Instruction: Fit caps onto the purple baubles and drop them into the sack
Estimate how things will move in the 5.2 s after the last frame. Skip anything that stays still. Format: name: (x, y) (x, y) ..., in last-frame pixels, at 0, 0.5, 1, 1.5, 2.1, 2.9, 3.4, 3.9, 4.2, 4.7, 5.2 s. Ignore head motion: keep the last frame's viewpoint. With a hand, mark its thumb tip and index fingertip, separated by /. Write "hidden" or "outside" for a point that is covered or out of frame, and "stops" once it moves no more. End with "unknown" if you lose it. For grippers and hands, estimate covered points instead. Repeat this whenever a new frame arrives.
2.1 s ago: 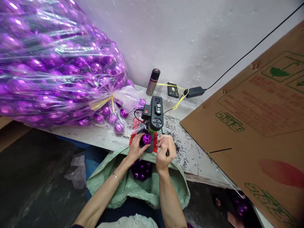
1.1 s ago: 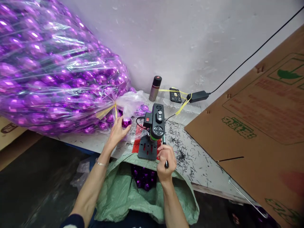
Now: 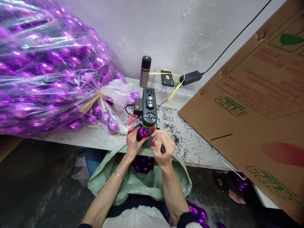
black press lever handle: (162, 148) (157, 152) (158, 152) (157, 152) (163, 147) (159, 151) (160, 150) (162, 149) stops
purple bauble: (143, 132) (144, 133) (144, 134) (144, 133) (144, 144) hidden hidden hidden hidden hidden hidden
purple bauble: hidden hidden hidden hidden hidden hidden (113, 118) (129, 136) (128, 137) (136, 134) (139, 135)
left hand: (145, 135)/(140, 127) (146, 136)/(140, 128) (147, 136)/(141, 128) (146, 136)/(141, 127) (146, 150)/(141, 137) (119, 102)/(119, 96) (119, 117)/(117, 111) (129, 133)/(134, 132) (129, 134)/(133, 132) (142, 135)/(137, 128) (145, 139)/(141, 130)
right hand: (158, 136)/(151, 142) (155, 143)/(148, 146) (155, 143)/(149, 146) (155, 143)/(149, 147) (159, 134)/(154, 145) (157, 140)/(150, 148) (157, 138)/(151, 147) stops

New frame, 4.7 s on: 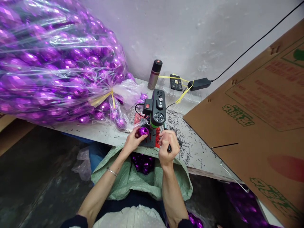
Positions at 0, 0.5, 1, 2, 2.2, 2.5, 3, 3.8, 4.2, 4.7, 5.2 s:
black press lever handle: (169, 148) (170, 149) (170, 149) (164, 151) (163, 152) (162, 152) (162, 151) (165, 150) (164, 151) (169, 149) (170, 148)
purple bauble: (143, 132) (146, 133) (146, 131) (149, 132) (149, 132) (149, 132) (150, 132) (145, 165) hidden hidden hidden
left hand: (147, 135)/(142, 128) (149, 139)/(146, 129) (150, 136)/(146, 128) (150, 136)/(147, 127) (150, 136)/(147, 127) (150, 137)/(147, 127) (151, 136)/(147, 127) (139, 130)/(139, 122) (145, 105)/(144, 106) (130, 114)/(130, 111) (128, 113)/(132, 114)
right hand: (166, 136)/(159, 145) (166, 136)/(159, 144) (166, 136)/(159, 145) (162, 141)/(156, 146) (161, 142)/(155, 145) (161, 143)/(154, 146) (161, 144)/(154, 146) (163, 140)/(156, 146) (163, 141)/(156, 146) (166, 136)/(159, 144) (167, 135)/(160, 144)

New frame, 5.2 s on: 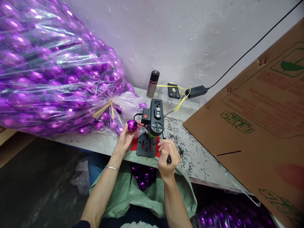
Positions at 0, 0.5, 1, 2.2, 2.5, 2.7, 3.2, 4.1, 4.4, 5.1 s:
black press lever handle: (169, 159) (171, 156) (171, 158) (162, 163) (161, 163) (160, 162) (167, 160) (164, 163) stops
purple bauble: (132, 126) (140, 138) (148, 142) (149, 141) (148, 141) (149, 141) (146, 161) hidden hidden hidden
left hand: (128, 122)/(131, 123) (140, 140)/(139, 133) (150, 146)/(145, 136) (151, 146)/(147, 136) (151, 146)/(147, 136) (150, 146)/(146, 136) (146, 168)/(144, 154) (127, 96)/(126, 96) (130, 111)/(128, 109) (131, 129)/(129, 118)
right hand: (165, 146)/(159, 155) (166, 141)/(160, 150) (165, 144)/(158, 151) (160, 154)/(154, 156) (160, 154)/(154, 156) (159, 154)/(153, 157) (165, 146)/(157, 153) (162, 150)/(156, 156) stops

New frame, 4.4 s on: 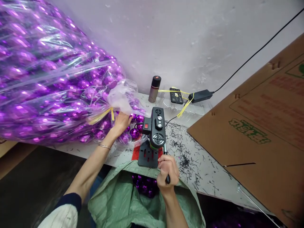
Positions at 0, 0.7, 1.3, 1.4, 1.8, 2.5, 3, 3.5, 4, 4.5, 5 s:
purple bauble: hidden (129, 131) (138, 154) (139, 154) (141, 153) (148, 150) (151, 149) (151, 150) (150, 150) (149, 149) (150, 186)
left hand: (132, 118)/(130, 115) (133, 137)/(131, 125) (135, 152)/(138, 150) (138, 152)/(139, 148) (145, 155)/(141, 145) (150, 155)/(148, 144) (154, 156)/(149, 143) (154, 156)/(149, 144) (154, 156)/(149, 143) (153, 154)/(149, 143) (151, 193)/(148, 172)

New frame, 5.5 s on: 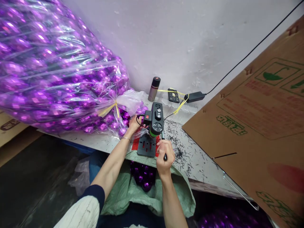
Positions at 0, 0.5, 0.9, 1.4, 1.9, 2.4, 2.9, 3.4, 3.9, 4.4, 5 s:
black press lever handle: (165, 156) (165, 156) (169, 152) (168, 155) (164, 158) (162, 160) (162, 159) (165, 157) (164, 158) (170, 152) (169, 154)
purple bauble: hidden (139, 120) (138, 140) (147, 140) (149, 140) (149, 140) (149, 141) (144, 169) hidden hidden hidden
purple bauble: hidden hidden hidden hidden hidden hidden hidden hidden (129, 122) (137, 139) (148, 142)
left hand: (143, 118)/(141, 119) (141, 122)/(139, 116) (136, 139)/(136, 133) (150, 145)/(145, 135) (152, 146)/(147, 136) (152, 146)/(147, 136) (152, 145)/(148, 136) (133, 127)/(134, 122) (135, 126)/(130, 117) (139, 138)/(136, 132) (151, 146)/(147, 136)
right hand: (163, 145)/(157, 153) (163, 145)/(157, 153) (166, 140)/(161, 149) (164, 143)/(158, 149) (162, 148)/(155, 153) (160, 151)/(155, 154) (163, 150)/(156, 155) (163, 146)/(156, 152) (163, 146)/(156, 153) (165, 140)/(160, 149) (165, 142)/(159, 149)

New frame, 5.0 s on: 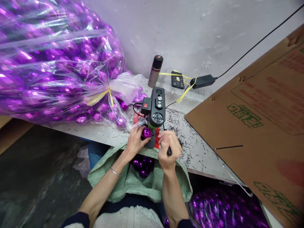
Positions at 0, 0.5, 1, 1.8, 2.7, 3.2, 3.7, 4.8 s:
black press lever handle: (169, 151) (162, 155) (161, 155) (165, 153) (167, 152) (167, 153) (164, 154) (169, 150)
purple bauble: (146, 133) (148, 133) (149, 133) (144, 152) hidden hidden hidden hidden
purple bauble: hidden hidden hidden hidden (132, 131) (144, 132) (148, 133) (148, 138)
left hand: (149, 137)/(146, 127) (152, 138)/(147, 127) (151, 137)/(147, 127) (140, 139)/(139, 127) (129, 130)/(130, 122) (148, 136)/(143, 126) (151, 138)/(147, 126) (148, 147)/(145, 133)
right hand: (165, 137)/(158, 144) (160, 145)/(153, 147) (160, 146)/(154, 149) (163, 140)/(155, 148) (164, 138)/(157, 147) (164, 140)/(156, 147) (162, 143)/(155, 148) (165, 138)/(158, 146)

